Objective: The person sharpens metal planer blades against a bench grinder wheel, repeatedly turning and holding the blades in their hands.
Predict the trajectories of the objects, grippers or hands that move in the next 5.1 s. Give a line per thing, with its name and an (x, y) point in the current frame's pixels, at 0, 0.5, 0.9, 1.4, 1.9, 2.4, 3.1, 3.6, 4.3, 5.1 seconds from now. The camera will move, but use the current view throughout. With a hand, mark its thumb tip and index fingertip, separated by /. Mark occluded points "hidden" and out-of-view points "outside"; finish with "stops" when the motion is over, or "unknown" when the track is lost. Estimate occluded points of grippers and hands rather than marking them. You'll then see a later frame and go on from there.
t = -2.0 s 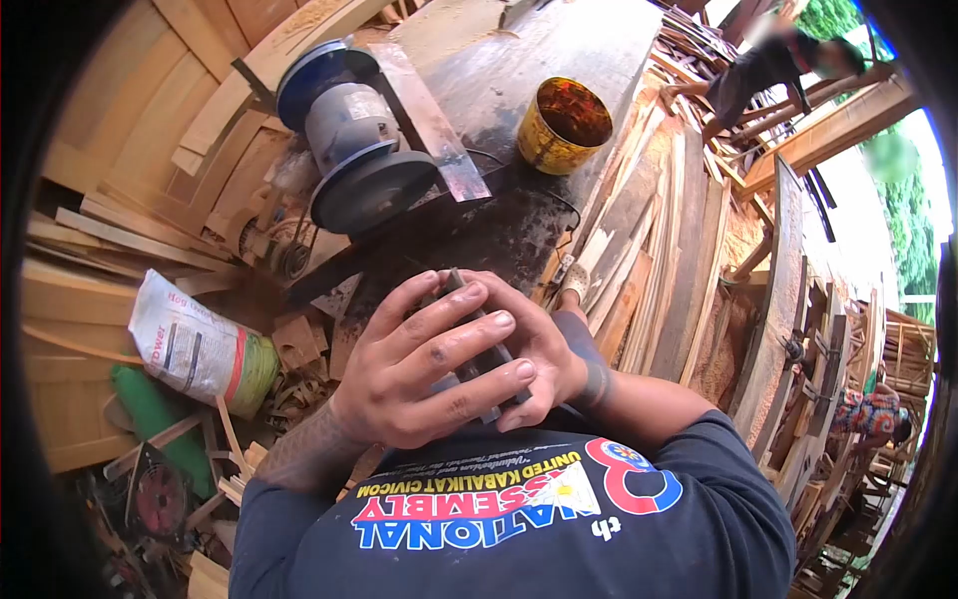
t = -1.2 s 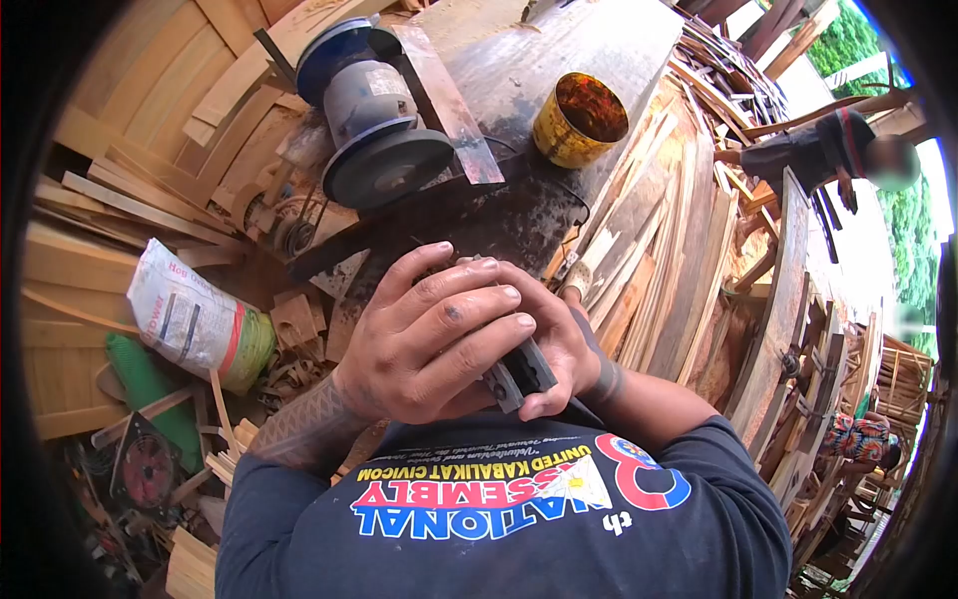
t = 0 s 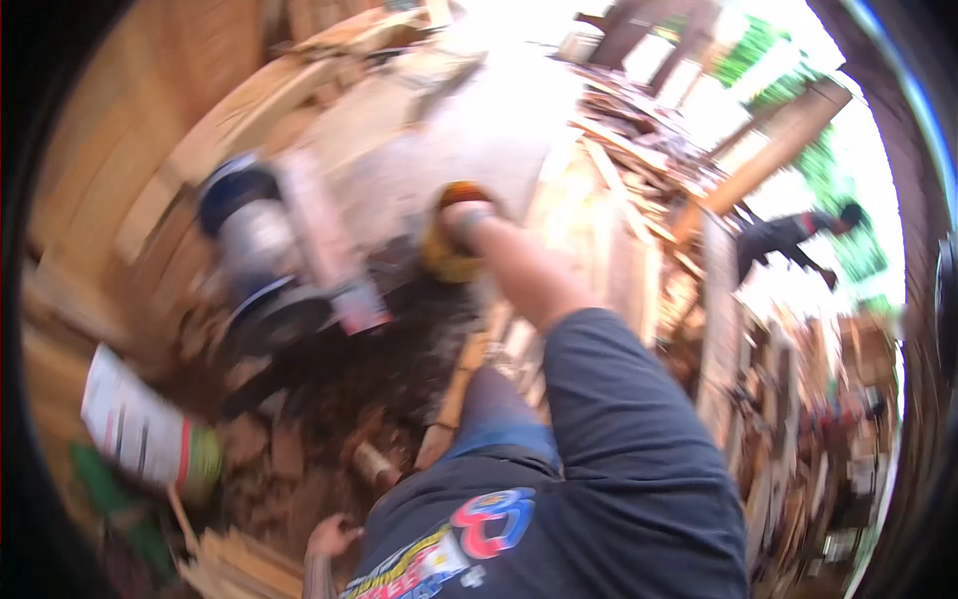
metal planer blades clamped in a sharpening jig: hidden (469, 233) (451, 244) (284, 406) (261, 452) (268, 403) (283, 351) (282, 336) (317, 313) (326, 308)
left hand: (362, 533)/(349, 522) (335, 494)/(329, 486) (358, 417)/(364, 402) (304, 479)/(286, 458) (281, 513)/(269, 516) (259, 436)/(235, 420) (267, 371)/(259, 366) (267, 355)/(263, 359) (301, 332)/(291, 338) (310, 326)/(300, 332)
right hand: (452, 238)/(457, 237) (447, 216)/(469, 226) (415, 267)/(460, 221) (294, 467)/(291, 348) (285, 525)/(256, 378) (293, 406)/(295, 376) (305, 347)/(318, 333) (303, 331)/(317, 314) (341, 306)/(351, 295) (349, 300)/(360, 289)

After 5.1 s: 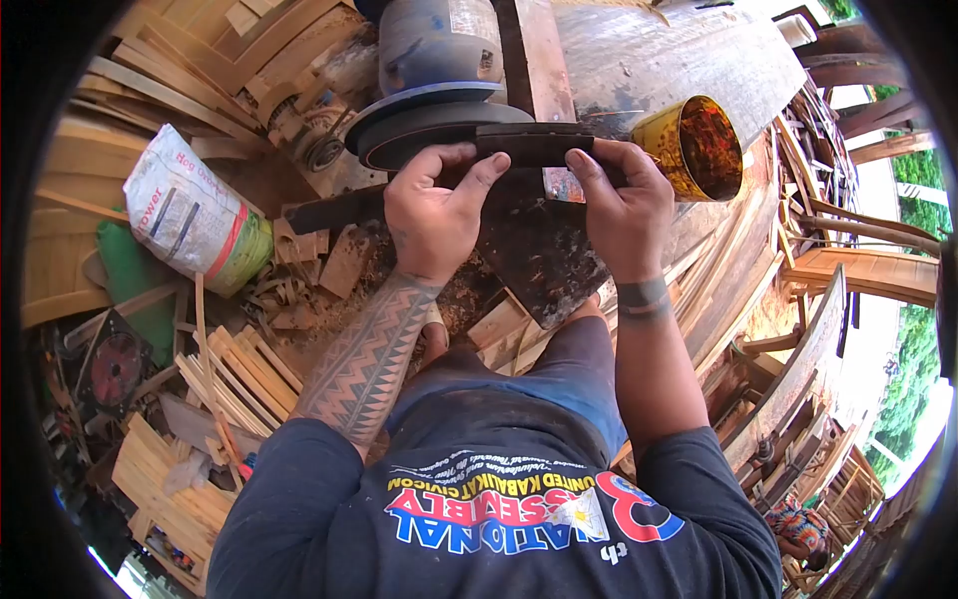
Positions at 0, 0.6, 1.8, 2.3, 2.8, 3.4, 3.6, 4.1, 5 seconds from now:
metal planer blades clamped in a sharpening jig: (534, 145) (488, 149) (441, 155) (501, 145) (533, 145) (481, 149) (465, 151) (426, 156) (435, 154)
left hand: (501, 157)/(475, 157) (455, 161)/(431, 163) (400, 169)/(380, 168) (466, 163)/(441, 161) (497, 158)/(472, 154) (446, 164)/(420, 165) (430, 166)/(408, 166) (391, 172)/(370, 172) (400, 170)/(379, 168)
right hand: (575, 152)/(590, 145) (530, 155)/(549, 147) (477, 162)/(503, 155) (540, 155)/(558, 149) (572, 151)/(589, 144) (521, 156)/(541, 148) (505, 158)/(527, 147) (463, 163)/(492, 154) (475, 160)/(503, 149)

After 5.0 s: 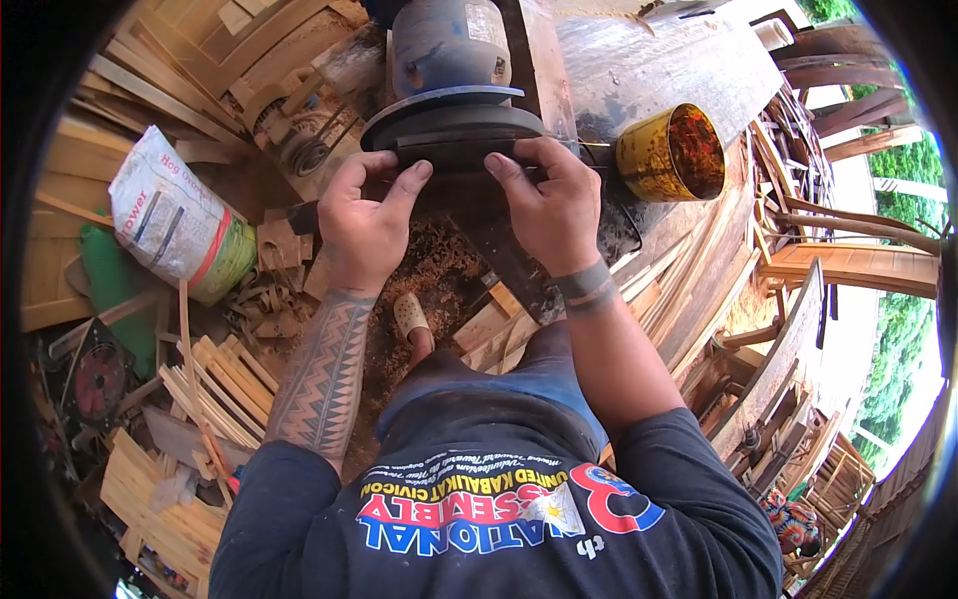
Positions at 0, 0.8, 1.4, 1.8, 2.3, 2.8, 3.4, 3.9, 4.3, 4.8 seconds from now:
metal planer blades clamped in a sharpening jig: (455, 151) (522, 148) (514, 148) (491, 150) (469, 151) (454, 152) (437, 155) (505, 330) (594, 397) (628, 427)
left hand: (423, 165)/(399, 163) (493, 159)/(464, 155) (489, 159)/(460, 157) (463, 160)/(436, 160) (436, 164)/(409, 164) (421, 167)/(396, 167) (405, 168)/(380, 169) (484, 342)/(463, 329) (593, 404)/(598, 383) (626, 431)/(640, 427)
right hand: (493, 158)/(518, 149) (557, 156)/(570, 153) (551, 157)/(566, 152) (526, 157)/(546, 152) (505, 158)/(526, 150) (489, 159)/(514, 153) (473, 163)/(499, 156) (523, 341)/(534, 330) (583, 415)/(591, 370) (623, 434)/(621, 392)

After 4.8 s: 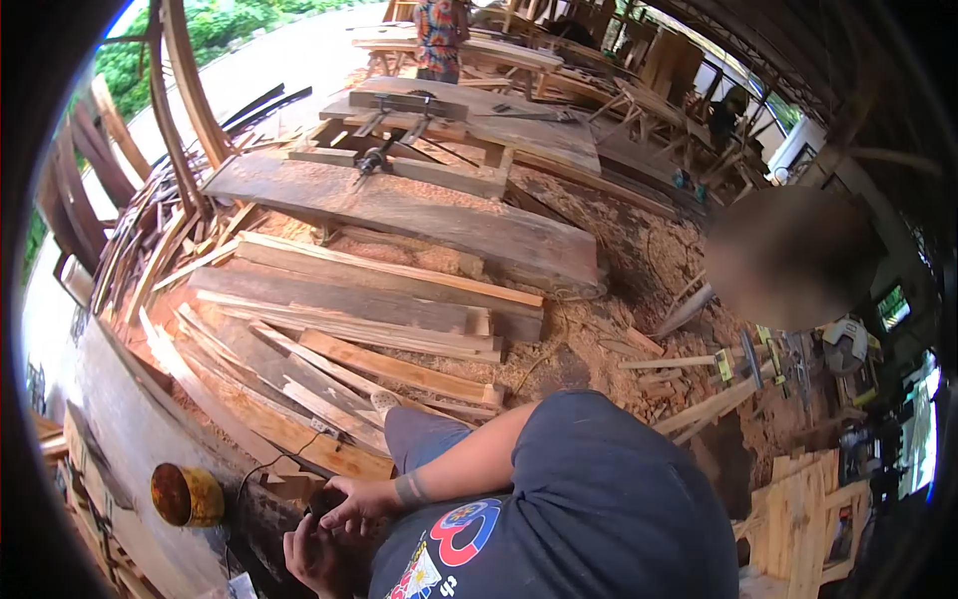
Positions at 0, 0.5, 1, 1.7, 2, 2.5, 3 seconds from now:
metal planer blades clamped in a sharpening jig: (323, 506) (328, 489) (268, 532) outside outside outside outside
left hand: (317, 528)/(308, 518) (324, 500)/(316, 491) (311, 570)/(288, 574) outside/(299, 589) outside/(302, 597) outside/(302, 588) outside/(302, 593)
right hand: (324, 523)/(318, 498) (325, 490)/(313, 468) (312, 553)/(238, 496) outside/(248, 581) outside/(258, 592) outside/(261, 597) outside

